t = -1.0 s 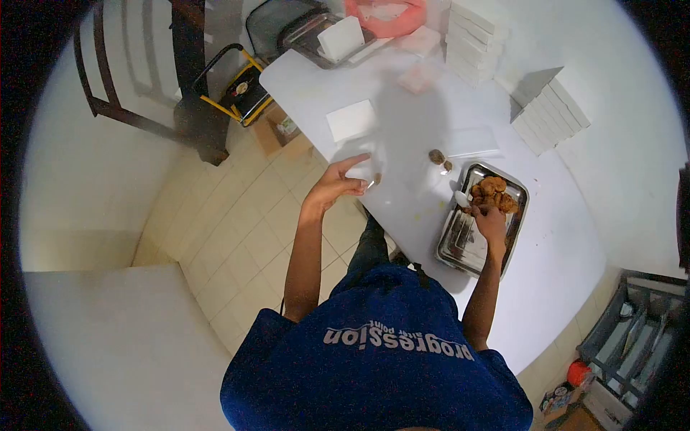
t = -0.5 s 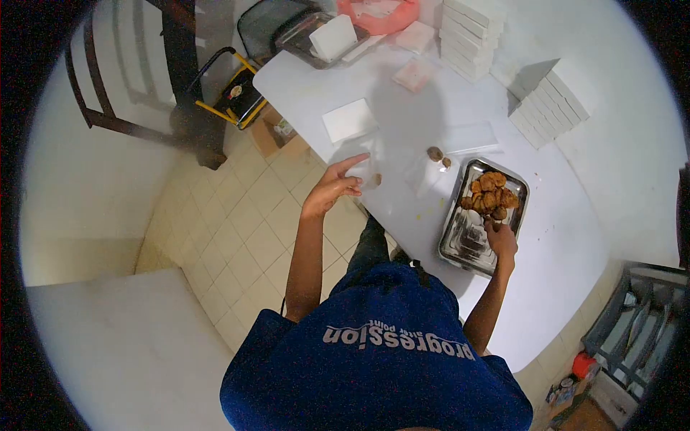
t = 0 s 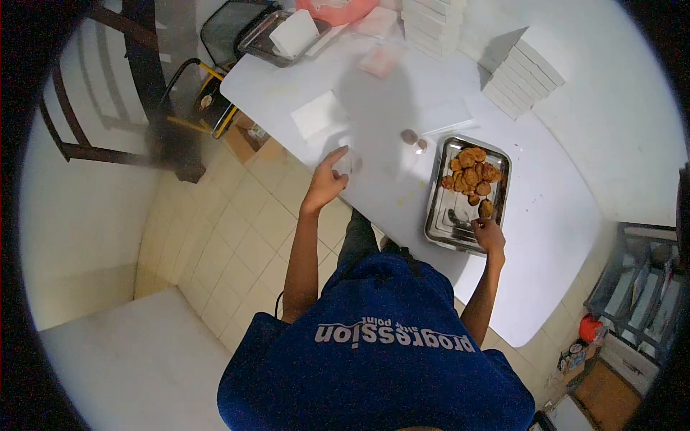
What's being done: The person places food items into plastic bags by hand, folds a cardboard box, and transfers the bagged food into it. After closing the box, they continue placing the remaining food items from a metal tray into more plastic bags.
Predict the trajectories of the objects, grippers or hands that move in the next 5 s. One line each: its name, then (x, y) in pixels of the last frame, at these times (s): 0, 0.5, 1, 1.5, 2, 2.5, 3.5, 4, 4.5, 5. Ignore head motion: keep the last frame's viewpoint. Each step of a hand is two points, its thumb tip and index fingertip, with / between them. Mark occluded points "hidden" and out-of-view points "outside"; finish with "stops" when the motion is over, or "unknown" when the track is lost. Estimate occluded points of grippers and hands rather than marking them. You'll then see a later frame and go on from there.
clear plastic bag: (348, 162) (345, 165) (348, 167) (346, 167) (348, 174) (380, 178) (383, 178) (374, 180) (368, 172) (380, 171)
metal spoon: (461, 220) (455, 216) (453, 210) (450, 190) (459, 195) (419, 177) (413, 169) (410, 165) (471, 204) (470, 209)
round brown fried snack: (473, 199) (473, 199) (473, 199) (467, 193) (459, 186) (409, 163) (384, 175) (373, 180) (375, 172) (388, 175)
small brown fried snack: (357, 165) (353, 170) (356, 172) (352, 173) hidden hidden hidden hidden (384, 167) (400, 172)
left hand: (346, 174)/(348, 148) (339, 181)/(342, 152) (342, 181)/(344, 153) (340, 184)/(340, 156) (347, 186)/(350, 159) (385, 183)/(382, 159) (379, 187)/(384, 165) (366, 189)/(372, 163) (351, 174)/(357, 146) (349, 160)/(364, 141)
right hand: (474, 219)/(479, 220) (465, 219)/(467, 216) (464, 216)/(462, 210) (453, 192)/(454, 185) (458, 192)/(458, 182) (438, 188)/(433, 176) (394, 177)/(395, 178) (431, 172)/(424, 164) (470, 207)/(475, 198) (396, 180)/(390, 161)

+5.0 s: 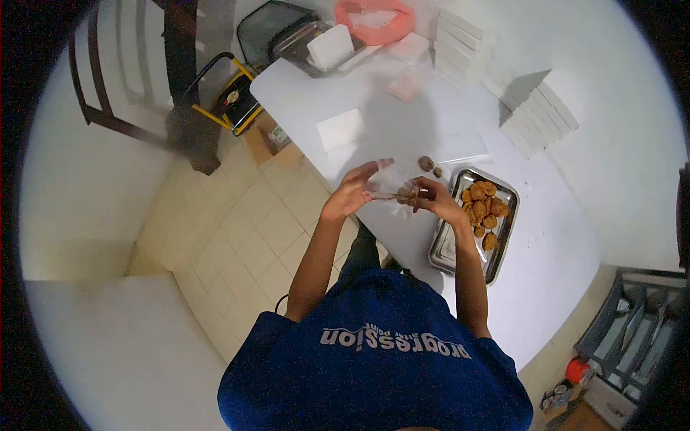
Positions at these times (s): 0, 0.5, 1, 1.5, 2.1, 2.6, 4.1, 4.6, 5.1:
clear plastic bag: (396, 190) (404, 188) (397, 188) (398, 188) (400, 185) (392, 182) (375, 169) (385, 153) (385, 170)
round brown fried snack: (403, 195) (400, 185) (391, 194) (391, 197) (395, 194) (382, 187) (365, 173) (376, 151) (372, 161)
small brown fried snack: (415, 194) (409, 194) (403, 195) (403, 195) (409, 189) (400, 185) (374, 166) (384, 136) (382, 152)
left hand: (369, 175)/(385, 160) (390, 181)/(397, 168) (389, 178)/(394, 177) (390, 183)/(391, 179) (395, 181)/(398, 171) (388, 181)/(390, 175) (372, 156)/(377, 159) (390, 167)/(388, 142) (376, 187)/(386, 179)
right hand: (410, 201)/(406, 182) (410, 185)/(413, 175) (409, 184)/(411, 178) (408, 181)/(410, 177) (413, 180)/(416, 176) (409, 176)/(406, 172) (390, 156)/(387, 157) (391, 158)/(388, 159) (402, 185)/(399, 167)

